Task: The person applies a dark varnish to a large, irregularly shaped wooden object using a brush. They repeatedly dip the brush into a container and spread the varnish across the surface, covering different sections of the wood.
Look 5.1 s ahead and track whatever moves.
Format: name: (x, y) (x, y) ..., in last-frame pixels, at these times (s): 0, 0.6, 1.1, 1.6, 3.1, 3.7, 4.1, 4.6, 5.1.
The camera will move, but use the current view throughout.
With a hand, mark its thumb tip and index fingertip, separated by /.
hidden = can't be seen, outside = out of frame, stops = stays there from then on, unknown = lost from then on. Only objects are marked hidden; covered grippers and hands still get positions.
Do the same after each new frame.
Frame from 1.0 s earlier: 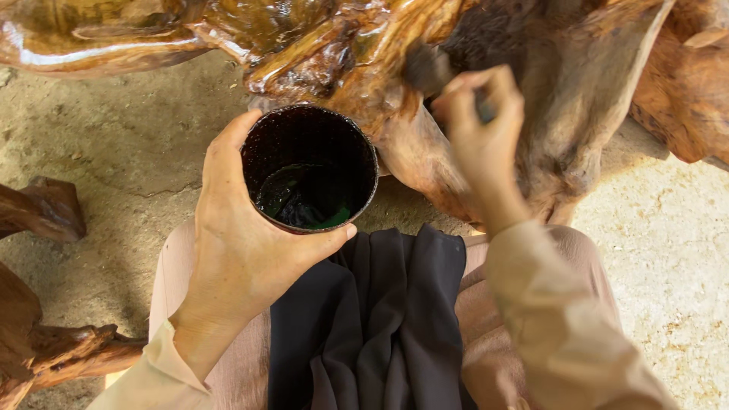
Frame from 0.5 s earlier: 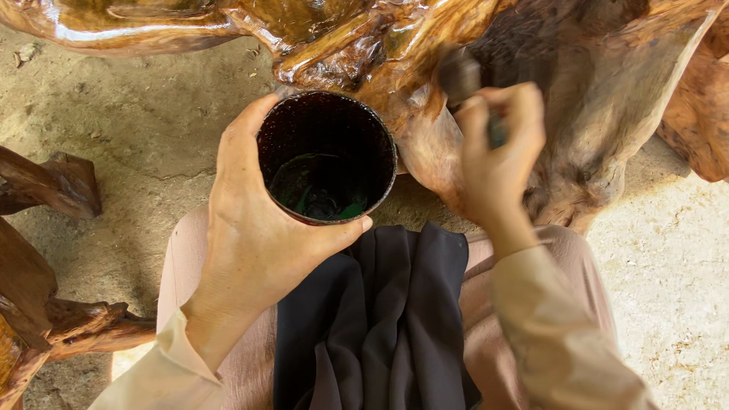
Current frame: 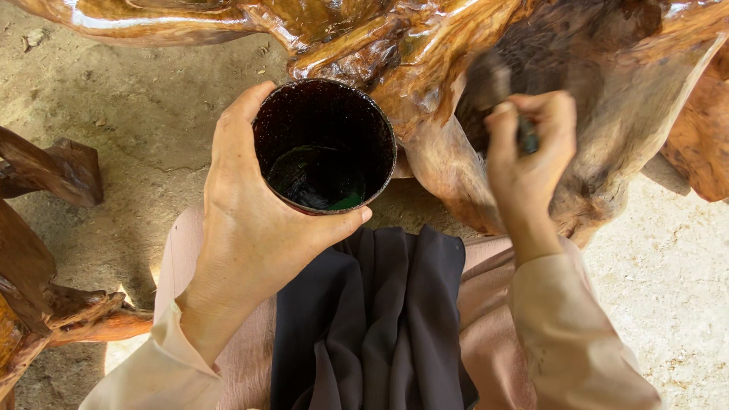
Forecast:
open varnish can: (323, 148) (339, 143) (346, 146) (354, 146) (350, 152) (345, 165) (350, 154) (338, 139) (243, 120)
paintbrush with dark green handle: (502, 104) (543, 76) (567, 48) (545, 71) (455, 109) (444, 146) (439, 135) (454, 157) (377, 171)
left hand: (356, 204)/(265, 84) (370, 200)/(284, 75) (375, 207)/(299, 77) (379, 209)/(307, 75) (374, 216)/(307, 80) (368, 226)/(307, 94) (369, 217)/(306, 85) (366, 201)/(294, 80) (288, 171)/(195, 60)
right hand: (501, 98)/(508, 106) (536, 68)/(541, 76) (553, 48)/(555, 57) (538, 71)/(543, 75) (469, 98)/(470, 98) (458, 136)/(457, 139) (451, 131)/(452, 134) (448, 156)/(456, 156) (381, 179)/(392, 175)

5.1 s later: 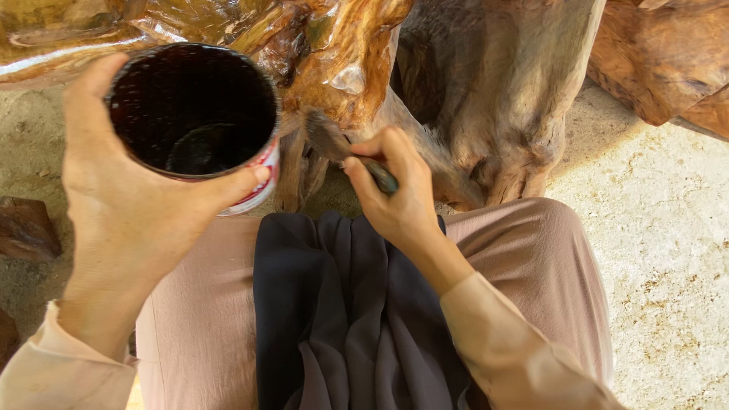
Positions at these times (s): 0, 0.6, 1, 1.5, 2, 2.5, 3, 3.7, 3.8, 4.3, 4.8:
open varnish can: (198, 123) (143, 120) (157, 119) (168, 119) (186, 113) (201, 119) (213, 114) (220, 115) (221, 115) (207, 117) (177, 121)
paintbrush with dark green handle: (350, 153) (295, 156) (299, 151) (298, 148) (344, 46) (223, 88) (241, 78) (310, 50) (311, 53) (326, 46) (326, 46)
left hand: (258, 167)/(131, 67) (202, 154)/(78, 77) (219, 149)/(89, 77) (225, 152)/(101, 82) (235, 155)/(114, 71) (248, 166)/(137, 64) (259, 158)/(144, 66) (269, 148)/(159, 69) (269, 149)/(159, 69) (256, 140)/(138, 74) (227, 143)/(98, 88)
right hand: (355, 160)/(365, 154) (304, 156)/(312, 149) (315, 149)/(322, 140) (302, 154)/(309, 147) (372, 33)/(370, 45) (210, 84)/(219, 80) (236, 62)/(246, 69) (313, 26)/(316, 33) (317, 28)/(319, 36) (347, 19)/(348, 28) (324, 49)/(335, 49)

